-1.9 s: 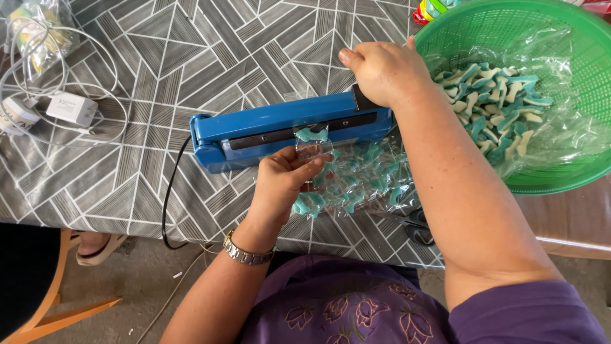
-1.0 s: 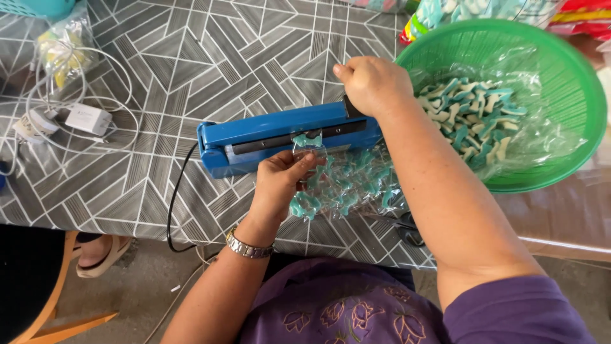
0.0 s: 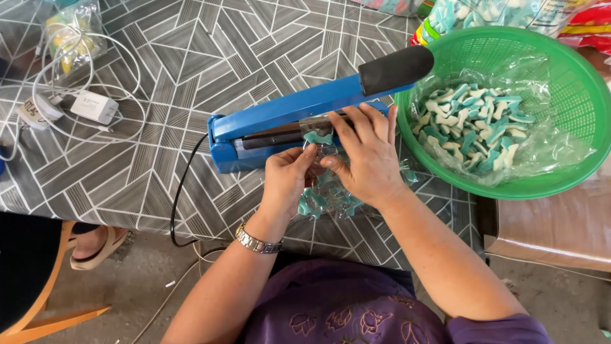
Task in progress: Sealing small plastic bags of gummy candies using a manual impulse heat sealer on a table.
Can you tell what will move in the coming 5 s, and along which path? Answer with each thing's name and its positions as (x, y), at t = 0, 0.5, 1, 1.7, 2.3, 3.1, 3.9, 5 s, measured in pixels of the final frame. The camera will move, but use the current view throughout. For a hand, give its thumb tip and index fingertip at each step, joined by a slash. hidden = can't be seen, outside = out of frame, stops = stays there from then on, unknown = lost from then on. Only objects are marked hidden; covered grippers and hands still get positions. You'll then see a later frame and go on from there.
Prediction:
left hand: (316, 145)/(321, 158) (315, 148)/(319, 160) (316, 146)/(320, 160) (315, 143)/(320, 159) (317, 145)/(320, 159) (317, 148)/(320, 159) (312, 150)/(316, 152) (320, 158)/(321, 162)
right hand: (319, 160)/(332, 113) (304, 176)/(313, 118) (294, 176)/(298, 122) (341, 107)/(340, 87) (334, 121)/(329, 115) (330, 118)/(337, 113) (331, 156)/(344, 133) (333, 41)/(370, 62)

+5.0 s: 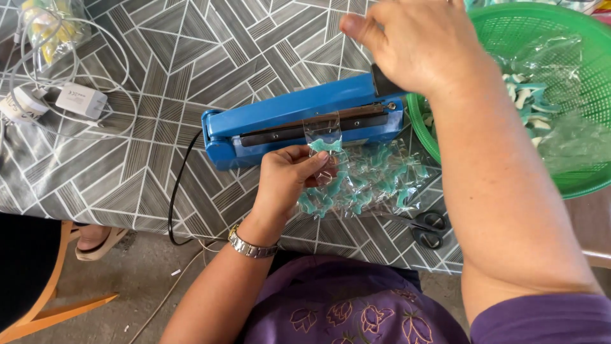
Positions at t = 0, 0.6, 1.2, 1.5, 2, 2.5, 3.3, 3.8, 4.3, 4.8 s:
right hand: (342, 22)/(383, 45) (351, 48)/(363, 42) (349, 53)/(361, 70) (347, 56)/(359, 67) (349, 55)/(372, 85) (350, 59)/(364, 78) (449, 96)/(436, 71) (316, 177)/(336, 108) (300, 175)/(311, 117) (312, 167)/(325, 112)

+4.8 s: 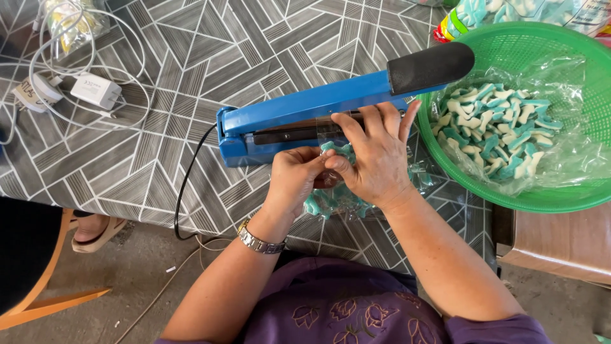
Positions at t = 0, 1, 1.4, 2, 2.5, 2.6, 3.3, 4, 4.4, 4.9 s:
clear plastic sleeve of gummies: (330, 146) (334, 147) (333, 144) (342, 160) (363, 180) (364, 177) (361, 173) (368, 174) (368, 181) (367, 183)
blue and white shark gummy: hidden hidden hidden hidden hidden hidden hidden (384, 155) (379, 169) (375, 159)
left hand: (335, 151)/(332, 156) (337, 151)/(335, 154) (336, 150)/(332, 157) (359, 183)/(352, 173) (369, 201)/(361, 202) (369, 199)/(363, 195) (358, 162)/(360, 158) (364, 178)/(370, 164) stops
right hand: (322, 167)/(335, 115) (350, 122)/(353, 113) (343, 109)/(354, 107) (357, 170)/(377, 142) (371, 201)/(397, 171) (369, 197)/(394, 171) (512, 137)/(526, 134) (390, 152)/(399, 150) (378, 164)/(385, 162) (370, 176)/(375, 153)

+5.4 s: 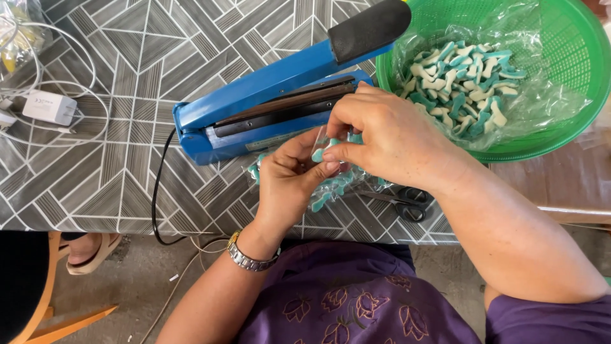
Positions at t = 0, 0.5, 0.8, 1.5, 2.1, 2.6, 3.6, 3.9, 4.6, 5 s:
blue impulse heat sealer: (273, 99) (273, 99) (273, 99) (273, 99) (273, 99) (273, 99) (275, 105) (275, 107) (276, 113) (274, 112)
clear plastic sleeve of gummies: (327, 162) (329, 152) (324, 159) (317, 149) (299, 135) (292, 130) (298, 125) (299, 127) (301, 130) (299, 132)
blue and white shark gummy: (325, 150) (323, 148) (323, 146) (316, 142) (300, 134) (292, 129) (298, 120) stops
left hand: (336, 165)/(330, 130) (333, 161)/(319, 137) (330, 161)/(322, 138) (308, 155)/(291, 131) (307, 143)/(306, 143) (300, 131)/(300, 139) (301, 129)/(305, 141) (302, 130)/(303, 145) (309, 148)/(294, 136) (311, 153)/(296, 139)
right hand: (328, 155)/(337, 138) (333, 152)/(335, 133) (318, 158)/(327, 153) (332, 139)/(347, 132) (306, 108)/(324, 95) (282, 163)/(285, 108) unknown

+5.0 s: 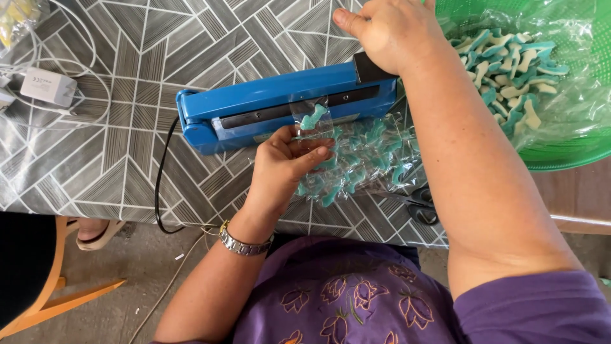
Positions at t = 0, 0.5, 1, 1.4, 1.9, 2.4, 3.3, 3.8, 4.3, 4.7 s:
left hand: (326, 151)/(309, 133) (328, 158)/(318, 134) (322, 145)/(320, 131) (314, 138)/(321, 139) (312, 132)/(319, 137) (308, 132)/(314, 140) (309, 132)/(317, 140) stops
right hand: (340, 18)/(356, 26) (334, 22)/(356, 29) outside/(369, 21) outside (312, 147)/(330, 80) (304, 162)/(319, 88) (279, 158)/(286, 96) (287, 154)/(290, 97) (325, 113)/(335, 75) (336, 86)/(328, 87)

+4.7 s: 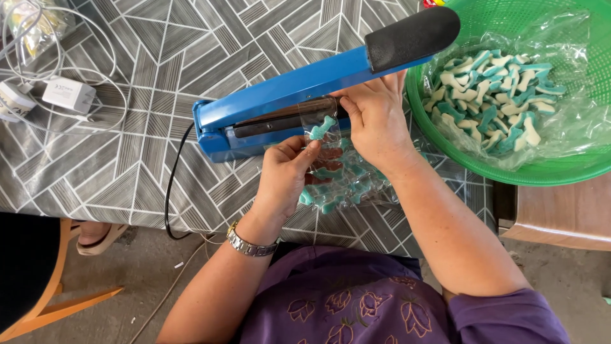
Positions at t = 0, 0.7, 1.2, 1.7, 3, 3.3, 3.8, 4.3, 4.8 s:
left hand: (317, 140)/(325, 144) (320, 139)/(327, 143) (322, 139)/(327, 144) (326, 149)/(330, 147) (354, 218)/(365, 174) (357, 217)/(370, 177) (361, 216)/(374, 186) (354, 218)/(361, 193) (356, 218)/(363, 195)
right hand: (344, 98)/(336, 98) (334, 103)/(340, 104) (333, 95)/(340, 98) (340, 113)/(347, 102) (426, 215)/(431, 205) outside (553, 139)/(562, 139) (583, 139)/(586, 146) (561, 121)/(586, 113)

